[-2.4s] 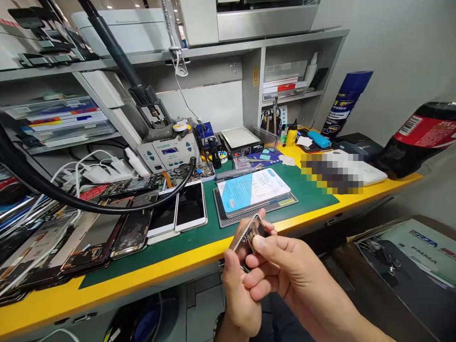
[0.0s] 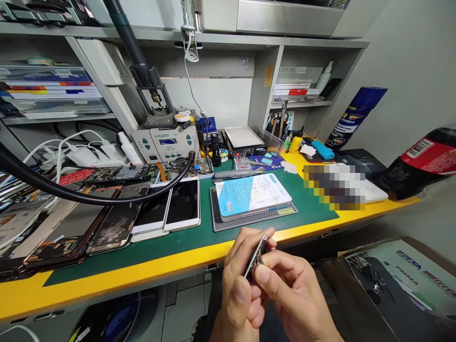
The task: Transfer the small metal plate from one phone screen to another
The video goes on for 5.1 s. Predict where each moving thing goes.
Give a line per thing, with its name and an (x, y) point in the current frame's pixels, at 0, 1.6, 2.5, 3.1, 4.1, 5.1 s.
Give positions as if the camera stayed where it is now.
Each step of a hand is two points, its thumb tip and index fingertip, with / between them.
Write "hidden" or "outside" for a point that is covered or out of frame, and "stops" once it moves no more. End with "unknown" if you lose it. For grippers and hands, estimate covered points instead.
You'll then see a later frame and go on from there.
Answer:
phone screen assembly: (254, 258) (257, 248) (253, 251) (252, 249) (262, 270) (257, 257)
small metal plate: (259, 260) (262, 250) (262, 238) (257, 240) (263, 243) (261, 252)
left hand: (241, 270)/(271, 235) (238, 261)/(259, 222) (230, 237)/(267, 235) (231, 229)/(265, 225) (240, 230)/(275, 234) (251, 255)/(277, 242)
right hand: (257, 266)/(256, 292) (266, 250)/(266, 276) (266, 237)/(254, 259) (263, 242)/(256, 262) (271, 242)/(272, 254) (266, 244)/(263, 266)

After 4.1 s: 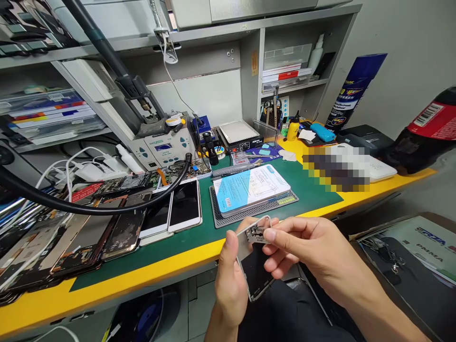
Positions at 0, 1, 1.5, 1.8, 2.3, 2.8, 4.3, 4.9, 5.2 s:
phone screen assembly: (254, 261) (247, 250) (243, 257) (241, 255) (240, 261) (240, 263) (242, 251) (241, 254) (239, 257)
small metal plate: (256, 235) (253, 244) (249, 246) (248, 243) (248, 249) (251, 251) (244, 239) stops
left hand: (231, 224)/(268, 225) (239, 248)/(270, 233) (252, 248)/(266, 233) (247, 250)/(259, 233) (246, 257)/(261, 240) (245, 258)/(259, 244) (243, 252)/(259, 241) (250, 253)/(258, 246) (250, 251)/(255, 246)
right hand: (262, 233)/(267, 244) (256, 236)/(257, 257) (255, 243)/(251, 257) (251, 242)/(249, 254) (254, 251)/(252, 266) (256, 256)/(251, 263) (247, 235)/(252, 265) (251, 238)/(251, 264) (251, 237)/(251, 267)

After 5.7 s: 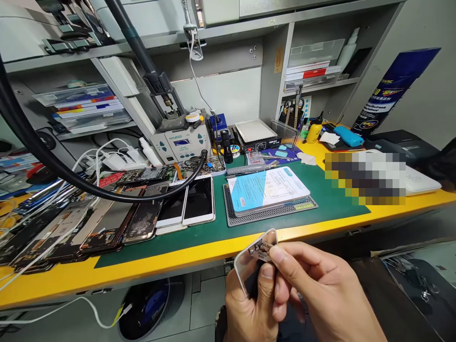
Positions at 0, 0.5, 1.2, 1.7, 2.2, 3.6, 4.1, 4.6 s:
phone screen assembly: (252, 264) (252, 269) (278, 291) (303, 308) (302, 305) (238, 238) (268, 152) (257, 130)
small metal plate: (261, 251) (263, 258) hidden hidden hidden (283, 179) (281, 179) (279, 179)
left hand: (268, 260)/(267, 244) (268, 263)/(274, 246) (282, 295)/(281, 261) (276, 292)/(299, 272) (279, 292)/(302, 270) (240, 215)/(250, 215) (264, 140)/(277, 142) (228, 133)/(230, 137)
right hand: (270, 251)/(259, 263) (270, 259)/(259, 275) (288, 273)/(282, 288) (299, 279)/(308, 293) (302, 275)/(311, 287) (292, 188)/(287, 188) (285, 154)/(286, 167) (266, 132)/(264, 136)

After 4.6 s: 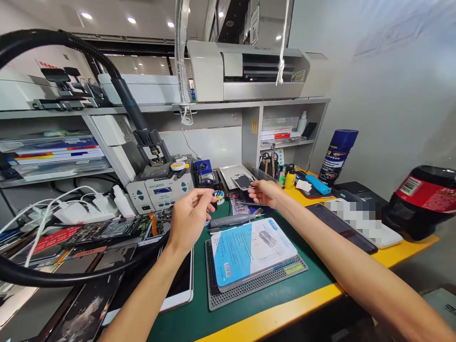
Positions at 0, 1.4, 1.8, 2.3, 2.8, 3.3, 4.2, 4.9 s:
phone screen assembly: (241, 180) (236, 193) (237, 210) (249, 193) (241, 184) stops
left hand: (213, 192)/(215, 194) (220, 195)/(217, 214) (227, 203)/(221, 224) (219, 200)/(222, 204) (240, 226)/(245, 220) (248, 236)/(253, 228) (258, 247)/(263, 251) (259, 252)/(264, 257)
right hand: (249, 182)/(248, 185) (237, 212)/(249, 235) (245, 187)/(224, 204) (250, 178)/(232, 191) (240, 188)/(243, 183) (244, 194)/(244, 186) stops

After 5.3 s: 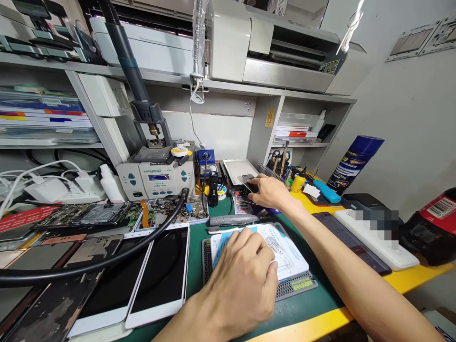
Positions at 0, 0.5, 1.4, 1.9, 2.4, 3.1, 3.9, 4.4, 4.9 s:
phone screen assembly: (249, 181) (250, 181) (249, 181) (249, 181) (249, 182) (249, 182) (252, 181) (244, 174) (241, 173)
right hand: (250, 193)/(250, 184) (250, 193)/(251, 184) (250, 193)/(250, 184) (250, 193)/(250, 185) (250, 193)/(250, 184) (250, 193)/(250, 184) (250, 194)/(250, 184) (243, 181)/(248, 177) (240, 181)/(245, 177)

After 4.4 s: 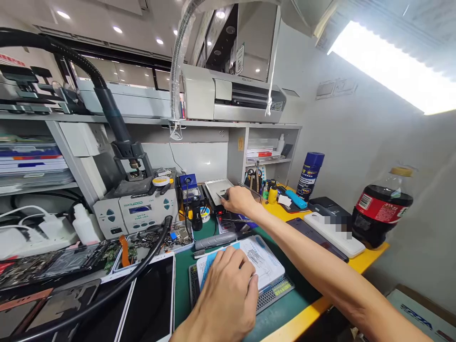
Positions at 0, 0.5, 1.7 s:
right hand: (224, 201)/(228, 196) (221, 202)/(225, 196) (256, 215)/(267, 228)

